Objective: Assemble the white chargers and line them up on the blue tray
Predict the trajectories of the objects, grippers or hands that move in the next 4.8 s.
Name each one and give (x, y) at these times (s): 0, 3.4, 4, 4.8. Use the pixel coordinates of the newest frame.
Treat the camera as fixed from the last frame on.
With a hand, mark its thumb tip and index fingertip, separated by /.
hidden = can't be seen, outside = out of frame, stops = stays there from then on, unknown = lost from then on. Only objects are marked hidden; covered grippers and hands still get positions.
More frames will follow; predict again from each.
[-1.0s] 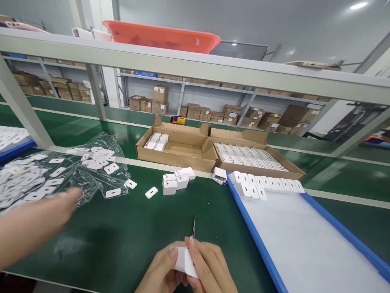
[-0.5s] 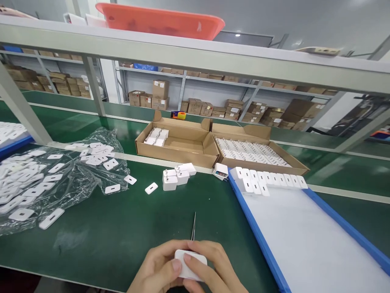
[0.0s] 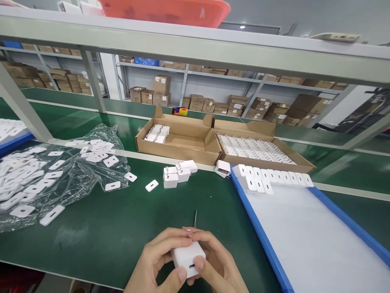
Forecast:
white USB charger: (189, 259) (165, 252) (161, 245) (169, 250)
left hand: (189, 262)/(197, 245) (162, 247)/(173, 232) (162, 239)/(167, 224) (165, 251)/(169, 235)

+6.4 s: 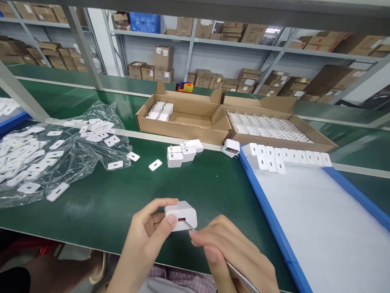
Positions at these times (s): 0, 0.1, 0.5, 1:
metal tweezers: hidden (220, 259) (218, 254) (245, 247)

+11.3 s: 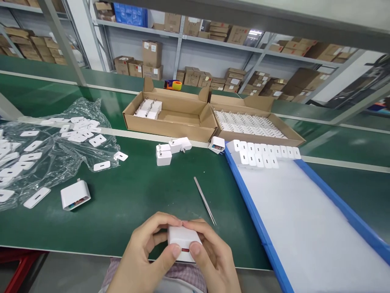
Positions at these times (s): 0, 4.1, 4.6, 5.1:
white USB charger: (184, 243) hidden hidden (180, 209)
white slotted cover plate: (185, 250) hidden hidden (179, 217)

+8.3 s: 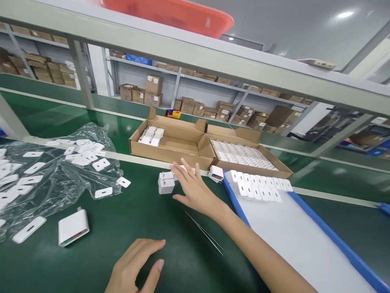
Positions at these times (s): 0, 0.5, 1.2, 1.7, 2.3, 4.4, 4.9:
white USB charger: (166, 186) (167, 188) hidden hidden (169, 287) outside outside
white slotted cover plate: (123, 181) (123, 181) (121, 179) (166, 213) (177, 254) hidden (203, 288)
right hand: (179, 192)/(170, 169) (170, 190)/(163, 178) (121, 186)/(120, 177) (163, 212)/(150, 210) (175, 282)/(164, 279) unknown

